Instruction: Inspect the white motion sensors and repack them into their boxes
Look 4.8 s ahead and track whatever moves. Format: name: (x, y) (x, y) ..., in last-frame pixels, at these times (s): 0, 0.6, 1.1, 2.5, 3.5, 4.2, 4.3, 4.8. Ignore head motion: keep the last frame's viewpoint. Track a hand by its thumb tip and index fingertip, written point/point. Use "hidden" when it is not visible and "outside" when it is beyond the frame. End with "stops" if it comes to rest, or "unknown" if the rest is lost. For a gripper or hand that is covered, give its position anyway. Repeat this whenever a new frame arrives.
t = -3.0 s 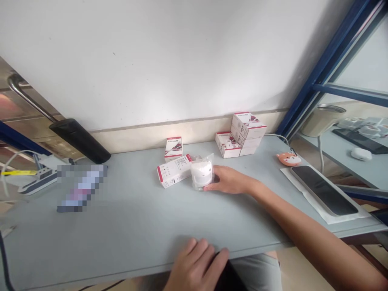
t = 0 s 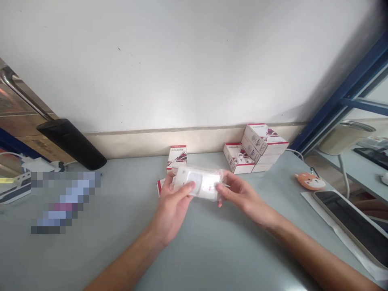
white motion sensor in clear bag: (200, 184) (209, 183) (208, 188) (208, 191) (228, 164) (224, 167) (221, 168) (215, 168)
red and white detector box: (161, 188) (161, 188) (161, 188) (161, 188) (201, 189) (199, 191) (198, 190) (196, 188)
left hand: (194, 179)/(188, 173) (206, 194)/(198, 173) (199, 184)/(197, 175) (189, 176)/(195, 186) (201, 195)/(208, 180) (207, 200)/(202, 181) (207, 199)/(200, 181) (205, 196)/(197, 178)
right hand: (221, 187)/(216, 185) (232, 171)/(228, 171) (232, 177)/(230, 182) (211, 222)/(208, 183) (220, 184)/(231, 162) (224, 191)/(225, 163) (226, 190)/(224, 163) (230, 185)/(216, 172)

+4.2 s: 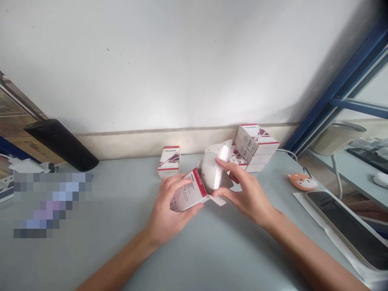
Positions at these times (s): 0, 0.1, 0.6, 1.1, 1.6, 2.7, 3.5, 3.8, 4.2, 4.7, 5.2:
white motion sensor in clear bag: (213, 168) (210, 169) (205, 169) (196, 181) hidden hidden hidden hidden hidden hidden hidden
red and white detector box: (189, 192) (187, 191) (186, 190) (186, 190) (195, 204) (197, 203) (200, 205) (198, 204) (199, 190) stops
white mounting bracket: hidden hidden hidden hidden hidden hidden hidden hidden hidden (214, 176) (222, 177)
left hand: (197, 202)/(191, 182) (197, 201)/(190, 182) (195, 197)/(187, 179) (197, 202)/(181, 168) (210, 221)/(201, 191) (195, 199)/(187, 180) (202, 188)/(199, 177) (197, 176)/(198, 182) (192, 172)/(197, 177) (194, 174)/(196, 178) (182, 166)/(199, 167)
right hand: (213, 192)/(215, 163) (215, 191)/(213, 163) (220, 186)/(204, 172) (221, 188)/(219, 163) (215, 203)/(210, 178) (203, 205)/(202, 173) (235, 159)/(230, 152) (232, 158)/(230, 157) (231, 157)/(220, 153) (233, 192)/(205, 180) (237, 198)/(204, 180)

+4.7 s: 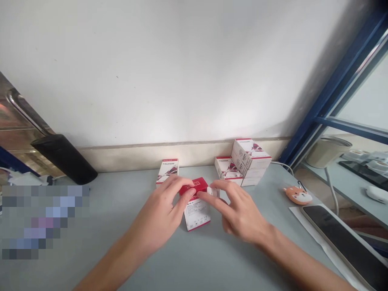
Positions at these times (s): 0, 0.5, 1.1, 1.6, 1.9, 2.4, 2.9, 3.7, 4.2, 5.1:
red and white detector box: (196, 206) (196, 208) (196, 213) (193, 215) (193, 215) (197, 208) (202, 205) (205, 214) (211, 216) (206, 211)
white mounting bracket: (210, 191) (218, 192) (229, 179) (190, 203) (191, 202) (194, 199) (199, 203) (207, 211) (211, 214) hidden
small screw packet: hidden hidden hidden hidden hidden hidden (237, 174) (219, 198) (220, 201) hidden
left hand: (191, 189)/(193, 193) (180, 181)/(196, 182) (170, 202)/(181, 207) (176, 205)/(173, 208) (177, 202)/(173, 207) (174, 199)/(181, 201) (199, 225)/(195, 195) (214, 232)/(204, 227) (218, 236)/(211, 222) (198, 220)/(211, 197)
right hand: (230, 207)/(201, 195) (233, 213)/(201, 195) (238, 189)/(219, 175) (204, 198)/(189, 204) (207, 197)/(187, 207) (243, 174)/(235, 167) (239, 178)/(236, 176) (225, 202)/(220, 202) (228, 200)/(225, 205) (220, 214)/(217, 201)

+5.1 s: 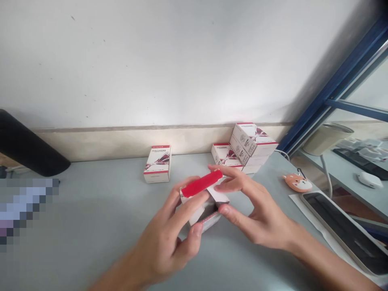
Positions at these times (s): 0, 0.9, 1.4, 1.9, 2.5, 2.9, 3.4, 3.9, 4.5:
red and white detector box: (204, 208) (205, 209) (208, 223) (204, 228) (192, 186) (184, 188) (164, 166) (163, 170) (166, 161)
red and white detector box: (158, 163) (158, 163) (158, 163) (158, 163) (158, 163) (151, 164) (144, 166) (140, 168) (142, 165)
left hand: (195, 219)/(211, 191) (187, 207)/(199, 200) (186, 206)/(191, 194) (183, 194)/(187, 190) (162, 179)/(166, 168) (148, 179)/(159, 168) (142, 179)/(153, 166) (153, 183)/(165, 169) (173, 190)/(184, 185)
right hand: (221, 209)/(218, 195) (221, 208)/(231, 184) (225, 201)/(215, 196) (212, 202)/(206, 189) (205, 206)/(198, 187) (199, 203)/(188, 187) (169, 181)/(166, 167) (181, 176)/(176, 161) (250, 146)/(263, 133)

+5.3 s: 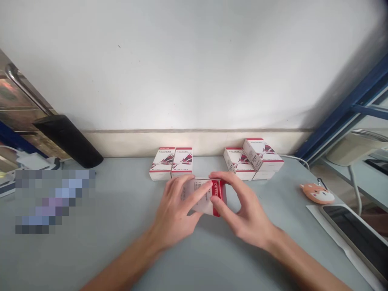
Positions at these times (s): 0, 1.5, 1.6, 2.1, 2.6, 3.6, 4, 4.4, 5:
red and white detector box: (203, 196) (201, 196) (202, 196) (198, 193) (198, 190) (199, 197) (200, 198) (200, 198) (199, 193)
white mounting bracket: hidden (213, 196) (213, 196) (215, 190) (245, 164) (244, 161) (244, 161) (244, 161) hidden
left hand: (192, 199)/(209, 186) (199, 199)/(205, 174) (198, 198)/(205, 175) (191, 194)/(200, 172) (192, 193)/(198, 169) (192, 194)/(204, 171) (191, 194)/(207, 173) (191, 194)/(205, 174) (197, 195)/(201, 168)
right hand: (215, 201)/(213, 176) (228, 197)/(222, 200) (226, 197)/(224, 201) (216, 200)/(220, 184) (245, 166)/(245, 158) (203, 216)/(197, 202) (207, 216)/(200, 201) (208, 214)/(205, 204) (231, 187)/(237, 186)

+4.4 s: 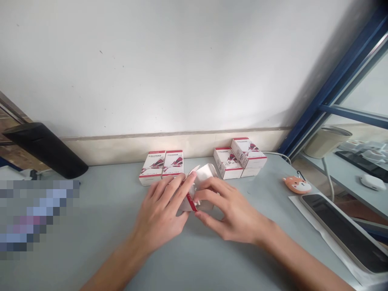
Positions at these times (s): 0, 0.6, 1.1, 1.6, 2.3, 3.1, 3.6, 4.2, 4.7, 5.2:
red and white detector box: (190, 199) (190, 192) (190, 189) (185, 194) (181, 192) (155, 206) stops
small screw packet: hidden (217, 182) (217, 152) hidden hidden hidden hidden hidden hidden hidden
white motion sensor with antenna: hidden hidden hidden hidden (200, 178) (209, 205) (211, 231) (197, 219) (204, 219) (209, 228)
clear plastic bag: hidden hidden hidden hidden (207, 177) (213, 193) (270, 150) (200, 169) (199, 173) (199, 173)
left hand: (182, 196)/(194, 175) (188, 197)/(189, 170) (189, 197)/(186, 169) (184, 195)/(186, 171) (185, 206)/(184, 167) (204, 210)/(219, 211) (216, 240)/(225, 230) (185, 201)/(211, 210) (196, 203)/(213, 206) (199, 214)/(219, 214)
right hand: (199, 214)/(195, 204) (218, 185)/(224, 184) (226, 153)/(219, 155) (200, 191)/(195, 192) (221, 174)/(214, 176) (233, 163)/(223, 163) (304, 139)/(316, 139) (209, 158)/(203, 158) (221, 171)/(216, 183) (277, 135)/(270, 141)

